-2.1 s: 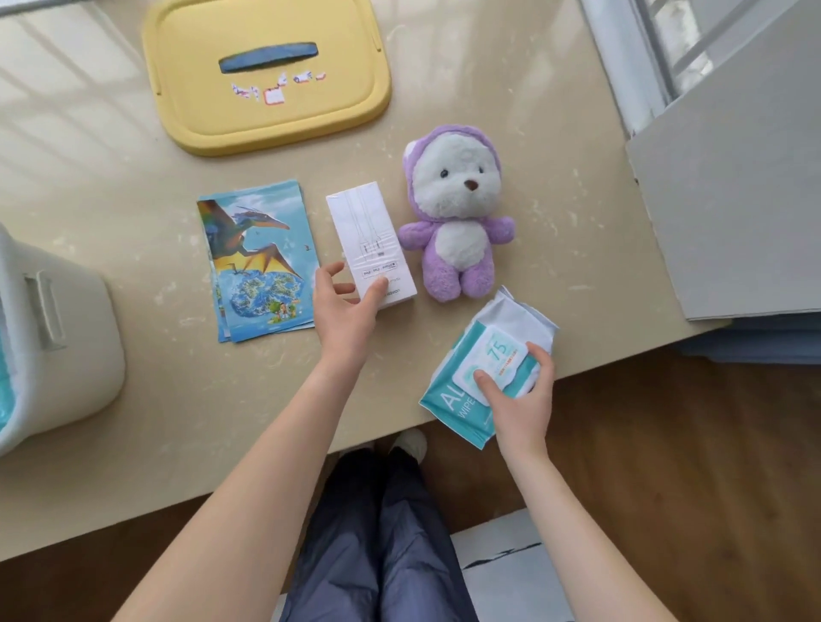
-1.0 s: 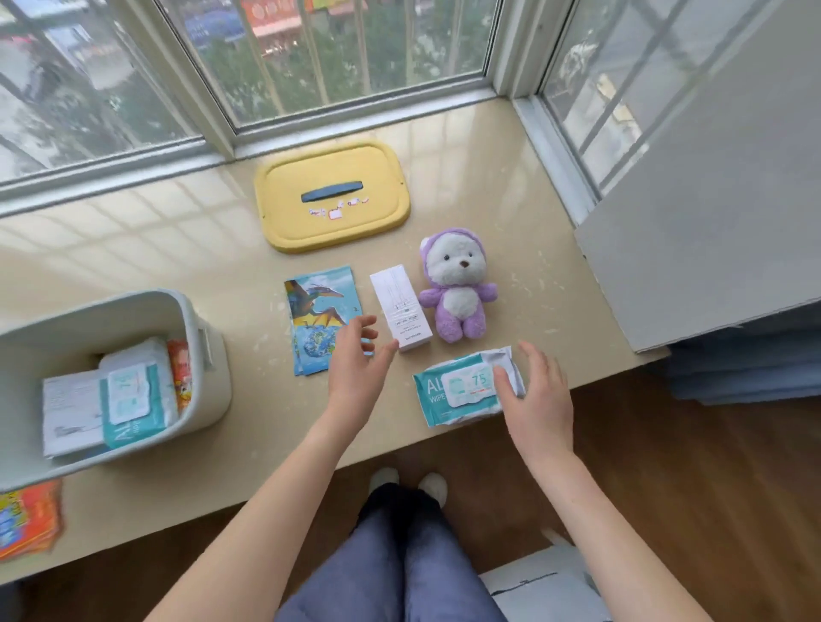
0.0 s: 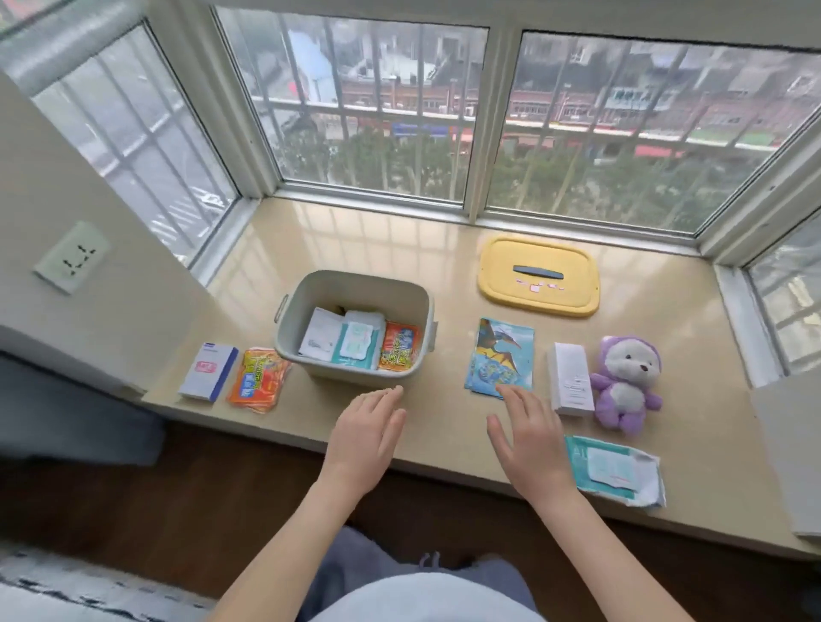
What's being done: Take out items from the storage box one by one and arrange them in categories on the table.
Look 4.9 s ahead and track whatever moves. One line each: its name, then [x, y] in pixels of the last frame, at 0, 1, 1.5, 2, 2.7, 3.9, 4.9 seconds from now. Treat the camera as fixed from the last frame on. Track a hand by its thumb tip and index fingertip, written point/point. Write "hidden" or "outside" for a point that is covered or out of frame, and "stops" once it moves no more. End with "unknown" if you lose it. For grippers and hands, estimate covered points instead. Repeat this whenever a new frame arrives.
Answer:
teal alcohol wipes pack: [358, 341] [358, 341] [358, 342] [356, 338] [338, 269] [190, 361] [227, 375]
white and blue box: [321, 333] [321, 333] [326, 325] [328, 320] [274, 260] [128, 351] [199, 361]
left hand: [400, 408]/[399, 391] [314, 336]/[313, 316] [318, 345]/[319, 327] [320, 341]/[335, 320] [263, 282]/[253, 237] [110, 372]/[113, 344] [183, 371]/[185, 360]
right hand: [493, 416]/[502, 395] [361, 336]/[372, 316] [348, 352]/[371, 327] [348, 348]/[364, 318] [333, 273]/[350, 232] [169, 368]/[207, 329] [213, 383]/[241, 351]

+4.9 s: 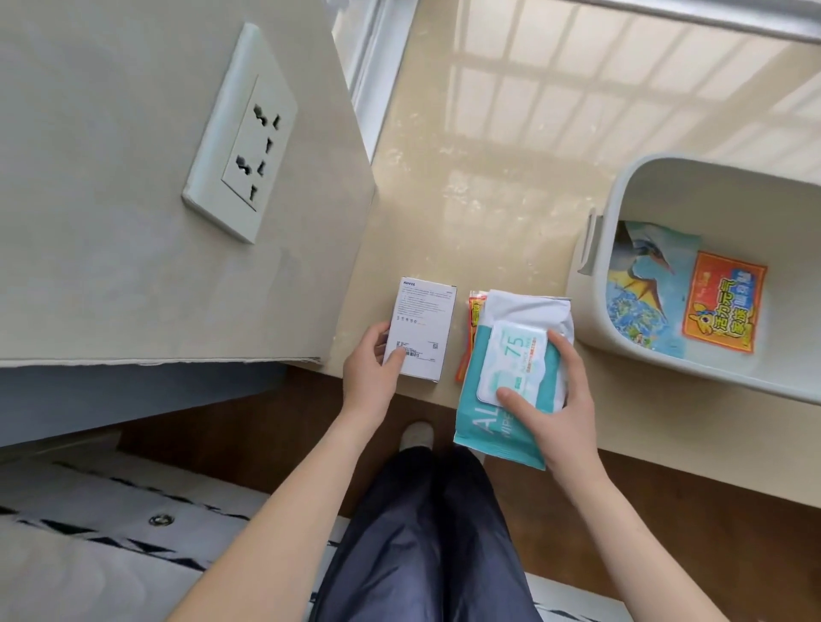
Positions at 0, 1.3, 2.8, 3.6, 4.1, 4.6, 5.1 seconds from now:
teal alcohol wipes pack: [514, 377] [757, 562] outside outside outside outside outside
left hand: [403, 347]/[394, 323] [463, 554]/[459, 418] outside outside outside outside outside
right hand: [500, 395]/[542, 337] outside outside outside outside outside outside

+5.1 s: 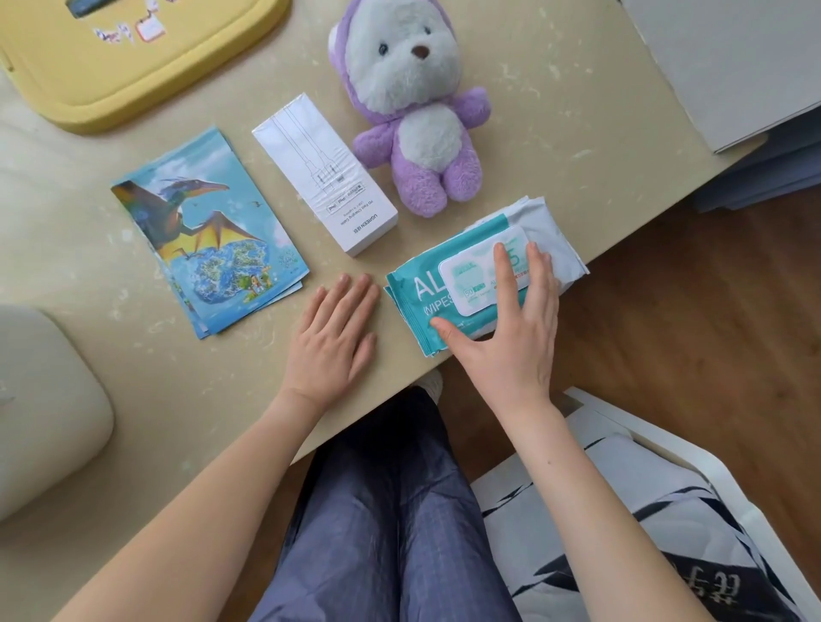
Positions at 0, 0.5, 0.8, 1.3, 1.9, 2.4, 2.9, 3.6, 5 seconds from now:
orange heat patch packet: outside outside outside outside outside outside [20, 376] [3, 396] hidden
left hand: [370, 328]/[369, 284] [327, 345]/[320, 290] [113, 580]/[88, 328] outside outside outside outside outside unknown
right hand: [439, 314]/[504, 248] [503, 312]/[518, 248] [596, 594]/[640, 229] outside outside outside [22, 406]/[22, 348] [5, 423]/[1, 361] unknown

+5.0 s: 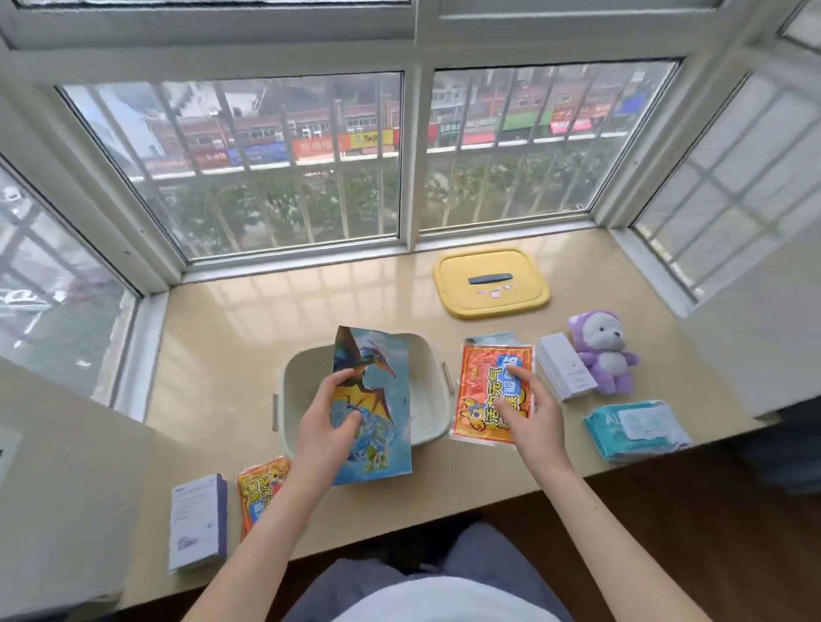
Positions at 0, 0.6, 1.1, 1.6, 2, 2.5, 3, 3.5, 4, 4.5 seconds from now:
blue dinosaur booklet: [371, 404] [514, 357] [509, 362] [501, 368] stops
orange heat patch packet: [494, 394] [604, 353] [570, 351] [563, 350] [560, 351] [585, 324] [544, 390] [388, 509] [285, 541] [255, 526]
left hand: [357, 411]/[358, 374] [506, 365]/[508, 335] [500, 372]/[496, 350] [492, 377]/[483, 358] [493, 374]/[481, 359] [528, 336]/[509, 323] [481, 458]/[450, 447] outside/[267, 601] outside/[178, 600] [179, 536]/[177, 517]
right hand: [497, 399]/[505, 370] [606, 357]/[609, 334] [574, 355]/[574, 337] [566, 356]/[567, 337] [562, 357]/[563, 338] [586, 329]/[587, 305] [549, 397]/[540, 367] [397, 511]/[386, 477] [294, 541]/[286, 508] [264, 525]/[256, 500]

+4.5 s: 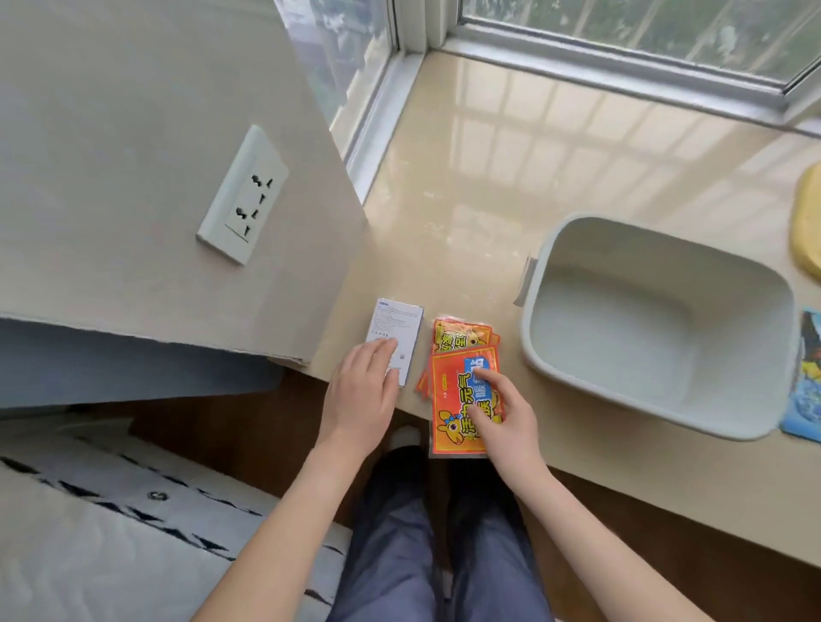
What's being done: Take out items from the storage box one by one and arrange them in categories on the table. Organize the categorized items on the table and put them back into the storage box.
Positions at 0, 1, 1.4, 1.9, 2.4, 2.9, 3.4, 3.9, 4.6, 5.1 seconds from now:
orange heat patch packet: [464, 401] [460, 365] [463, 374] stops
left hand: [392, 367]/[390, 343] [397, 348]/[398, 320] [385, 351]/[391, 316] [336, 408]/[358, 338] [504, 463]/[513, 394] outside outside outside/[811, 354] [783, 391]/[786, 356] [780, 393]/[783, 365]
right hand: [473, 406]/[474, 375] [466, 375]/[484, 349] [479, 369]/[495, 337] [580, 494]/[614, 429] [744, 621]/[760, 548] outside outside outside outside outside

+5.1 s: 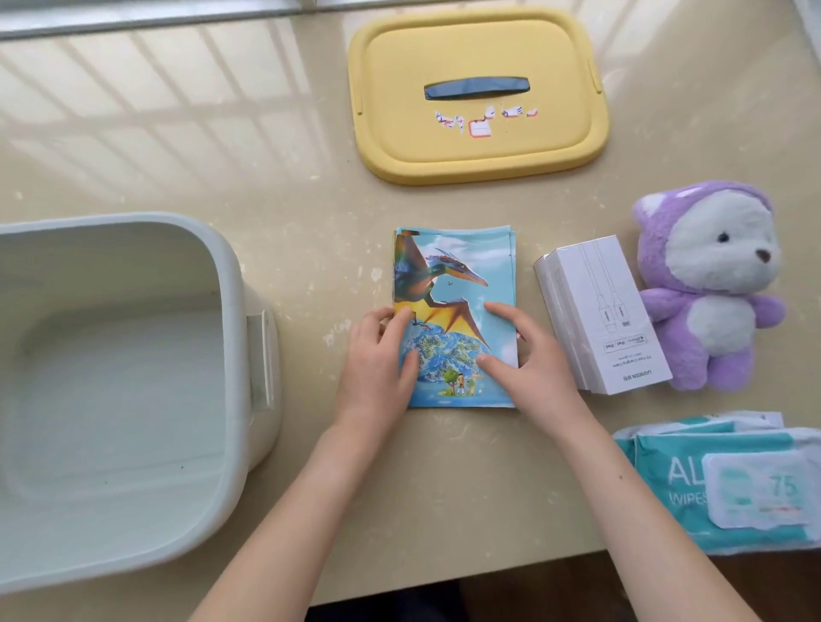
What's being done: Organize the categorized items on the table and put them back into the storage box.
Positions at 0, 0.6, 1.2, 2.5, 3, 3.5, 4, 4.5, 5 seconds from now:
stack of blue dinosaur booklets: [455, 317] [523, 374] outside outside outside outside outside outside [60, 386]
left hand: [406, 353]/[400, 314] [409, 458]/[392, 382] unknown
right hand: [481, 357]/[485, 305] [552, 451]/[575, 371] unknown

